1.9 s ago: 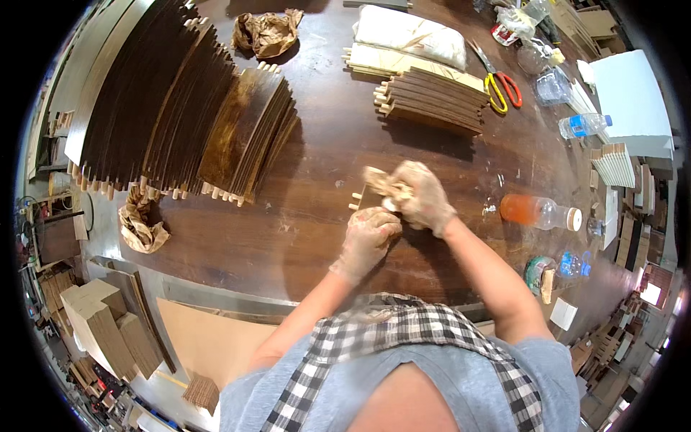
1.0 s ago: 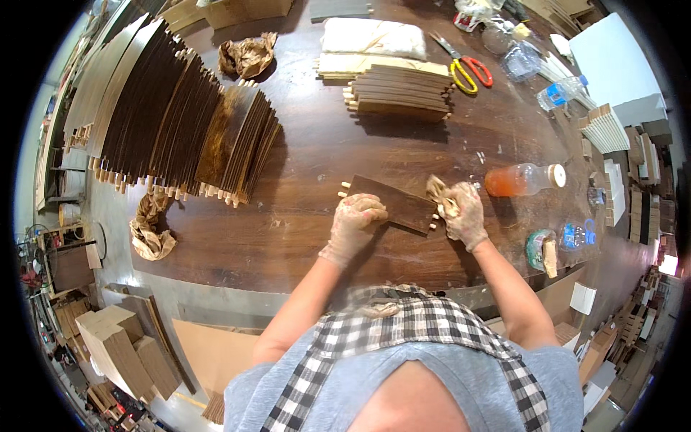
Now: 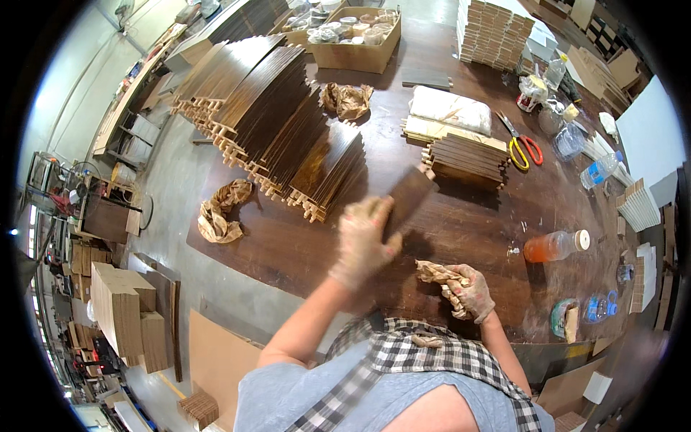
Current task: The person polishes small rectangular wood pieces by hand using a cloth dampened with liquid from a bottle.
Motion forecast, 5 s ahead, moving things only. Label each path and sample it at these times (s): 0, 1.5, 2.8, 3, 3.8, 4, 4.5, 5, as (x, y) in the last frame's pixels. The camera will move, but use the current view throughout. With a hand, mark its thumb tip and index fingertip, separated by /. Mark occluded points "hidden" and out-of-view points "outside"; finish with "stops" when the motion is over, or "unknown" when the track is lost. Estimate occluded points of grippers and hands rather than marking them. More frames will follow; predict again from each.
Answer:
crumpled beige polishing cloth: (445, 281) (440, 231) (493, 267) (510, 285) (428, 261) (502, 261) (428, 294) (443, 273)
dark wood piece with dowels: (402, 201) (328, 151) stops
brown wood piece with dowels: hidden (475, 252) (454, 244) (456, 268) (468, 273) (458, 274) (461, 277) (477, 275)
left hand: (390, 234)/(385, 201) (422, 264)/(416, 216) (422, 259)/(432, 222) (423, 285)/(437, 274) (424, 293)/(431, 247) stops
right hand: (448, 282)/(444, 274) (440, 239)/(442, 234) (494, 261)/(498, 259) (520, 269)/(523, 267) (428, 275)/(427, 274) (497, 263)/(500, 262) (424, 294)/(422, 291) (440, 277)/(441, 273)

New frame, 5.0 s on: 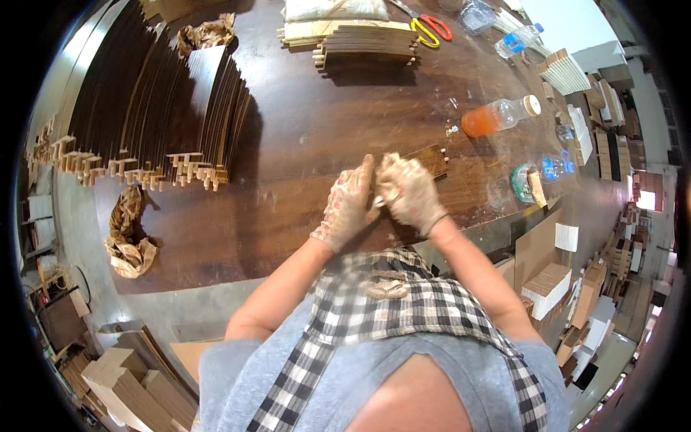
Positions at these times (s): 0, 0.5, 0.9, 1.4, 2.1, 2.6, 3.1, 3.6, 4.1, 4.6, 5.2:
crumpled beige polishing cloth: (387, 178) (456, 152) (463, 160) (461, 164) (403, 104) (437, 163) (413, 124) (435, 130) (425, 157) (369, 142) (431, 193)
brown wood piece with dowels: (423, 166) (408, 170) (404, 174) (392, 143) (184, 105) stops
brown wood piece with dowels: hidden hidden hidden hidden hidden (380, 152) (385, 155) (396, 152) (382, 164) (381, 174) (384, 165)
left hand: (375, 204)/(366, 154) (368, 201)/(365, 154) (362, 201)/(361, 152) (375, 172)/(372, 133) (331, 82)/(295, 56) (352, 176)/(328, 137) (364, 186)/(340, 135) (363, 182)/(345, 134) (359, 172)/(344, 143) (362, 168)/(352, 150) (363, 166)/(351, 141)
right hand: (384, 184)/(383, 179) (460, 141)/(460, 139) (464, 154)/(466, 149) (461, 161)/(466, 155) (404, 96)/(423, 63) (440, 149)/(436, 140) (411, 121)/(415, 122) (432, 137)/(437, 135) (421, 153)/(424, 141) (371, 143)/(373, 134) (429, 195)/(432, 189)

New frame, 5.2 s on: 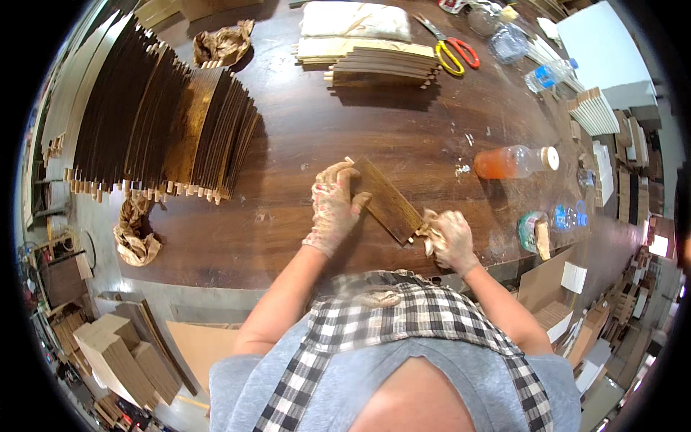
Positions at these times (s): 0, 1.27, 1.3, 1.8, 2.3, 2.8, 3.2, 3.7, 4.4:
crumpled beige polishing cloth: (432, 231) (447, 184) (452, 186) (461, 191) (385, 239) (455, 212) (449, 213) (450, 212) (445, 208)
brown wood piece with dowels: (385, 200) (404, 213) (405, 213) (406, 209) (400, 207) (397, 209) (402, 203) (183, 121) (183, 121)
left hand: (366, 196)/(356, 170) (372, 237)/(366, 189) (373, 236)/(368, 189) (373, 236)/(370, 189) (383, 239)/(379, 202) (372, 234)/(356, 187) (383, 228)/(383, 181) (244, 148)/(224, 108) (352, 96)/(363, 59)
right hand: (429, 233)/(434, 227) (440, 194)/(444, 188) (448, 192)/(453, 185) (457, 196)/(462, 195) (390, 231)/(394, 226) (462, 207)/(467, 202) (451, 209)/(458, 206) (450, 208)/(456, 207) (445, 210)/(450, 208)

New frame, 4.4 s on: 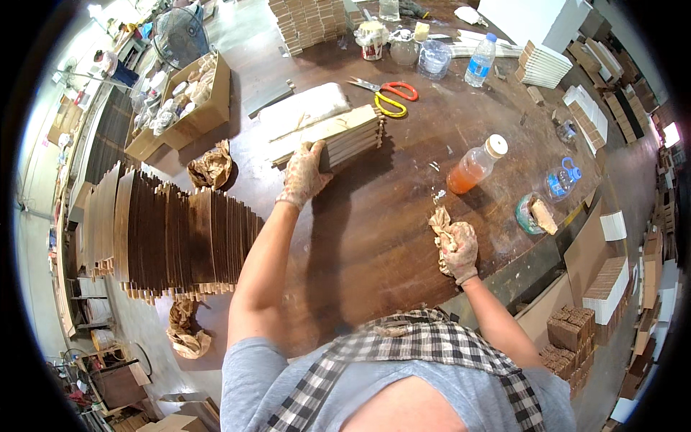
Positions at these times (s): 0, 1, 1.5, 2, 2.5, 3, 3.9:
crumpled beige polishing cloth: (443, 234) (458, 234) (454, 215) (463, 222) (463, 217) (478, 245) (426, 248)
golden-brown wood piece with dowels: hidden (385, 257) (398, 254) (399, 256) (396, 254) (397, 267) (401, 260)
left hand: (326, 176)/(321, 141) (365, 287)/(340, 254) (377, 284)/(351, 247) (377, 282)/(355, 244) (376, 279)/(354, 243) (385, 301)/(381, 271) (384, 286)/(372, 250)
right hand: (443, 236)/(447, 233) (450, 223)/(456, 216) (449, 220)/(454, 215) (458, 221)/(463, 213) (461, 219)/(464, 213) (479, 233)/(482, 229) (420, 260)/(420, 260)

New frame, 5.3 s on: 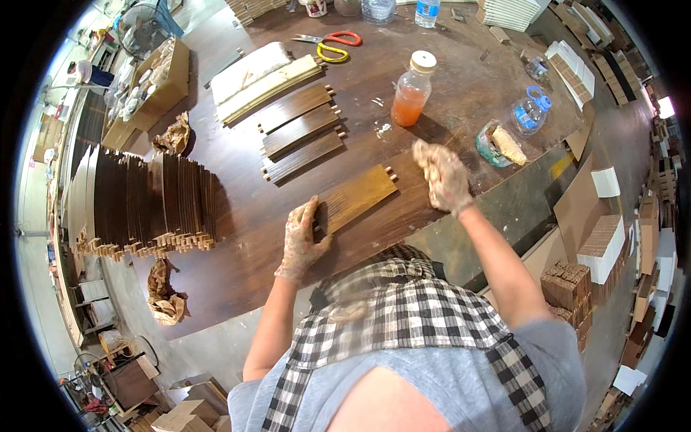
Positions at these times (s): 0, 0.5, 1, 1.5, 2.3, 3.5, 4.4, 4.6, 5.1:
crumpled beige polishing cloth: (428, 164) (520, 187) (430, 194) (433, 194) (367, 201) (382, 160) (394, 177) (404, 183) (431, 205)
golden-brown wood piece with dowels: (356, 199) (358, 195) (355, 199) (359, 197) (345, 209) (340, 187) (151, 200) stops
dark wood piece with dowels: (304, 158) (304, 158) (304, 158) (304, 158) (304, 158) (304, 158) (304, 158) (314, 153) (333, 192)
folded tan applicator pad: (507, 146) (509, 143) (410, 162) (411, 164) (324, 194) (346, 127) (358, 142) (375, 150) (411, 171)
left hand: (327, 236)/(315, 197) (358, 219)/(358, 195) (361, 231)/(365, 214) (376, 241)/(379, 228) (381, 234)/(384, 217) (356, 209)/(346, 186) (267, 185)/(238, 162) (310, 180)/(290, 153) (333, 232)/(322, 211)
right hand: (426, 172)/(425, 160) (514, 155)/(531, 142) (415, 168)/(421, 153) (418, 166)/(424, 153) (345, 193)/(336, 175) (363, 136)/(362, 120) (379, 151)/(378, 133) (395, 155)/(393, 144) (430, 180)/(430, 173)

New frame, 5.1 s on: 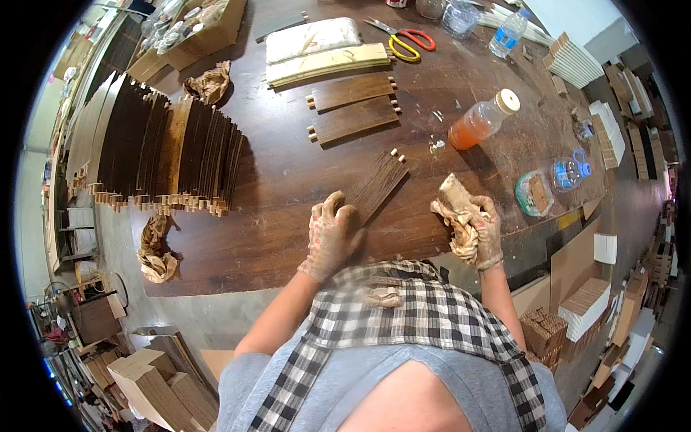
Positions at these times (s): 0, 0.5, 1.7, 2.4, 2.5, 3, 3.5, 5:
crumpled beige polishing cloth: (461, 232) (458, 229) (455, 219) (442, 226) (449, 227) (404, 241) (490, 226) (457, 181)
dark wood piece with dowels: (373, 191) (383, 199) (376, 198) (378, 194) (380, 193) (378, 191) (374, 196) (385, 202)
folded tan applicator pad: (457, 197) (445, 193) (449, 178) (435, 187) (447, 185) (376, 220) (499, 185) (546, 198)
left hand: (358, 230)/(355, 206) (360, 238)/(356, 210) (359, 234)/(338, 193) (357, 233)/(341, 192) (358, 233)/(342, 192) (350, 236)/(333, 195) (333, 220)/(332, 191) (358, 226)/(359, 190)
right hand: (468, 209)/(468, 201) (447, 200)/(457, 190) (453, 188)/(464, 180) (437, 200)/(447, 187) (446, 199)/(456, 190) (394, 231)/(401, 219) (501, 197)/(510, 192) (454, 180)/(459, 167)

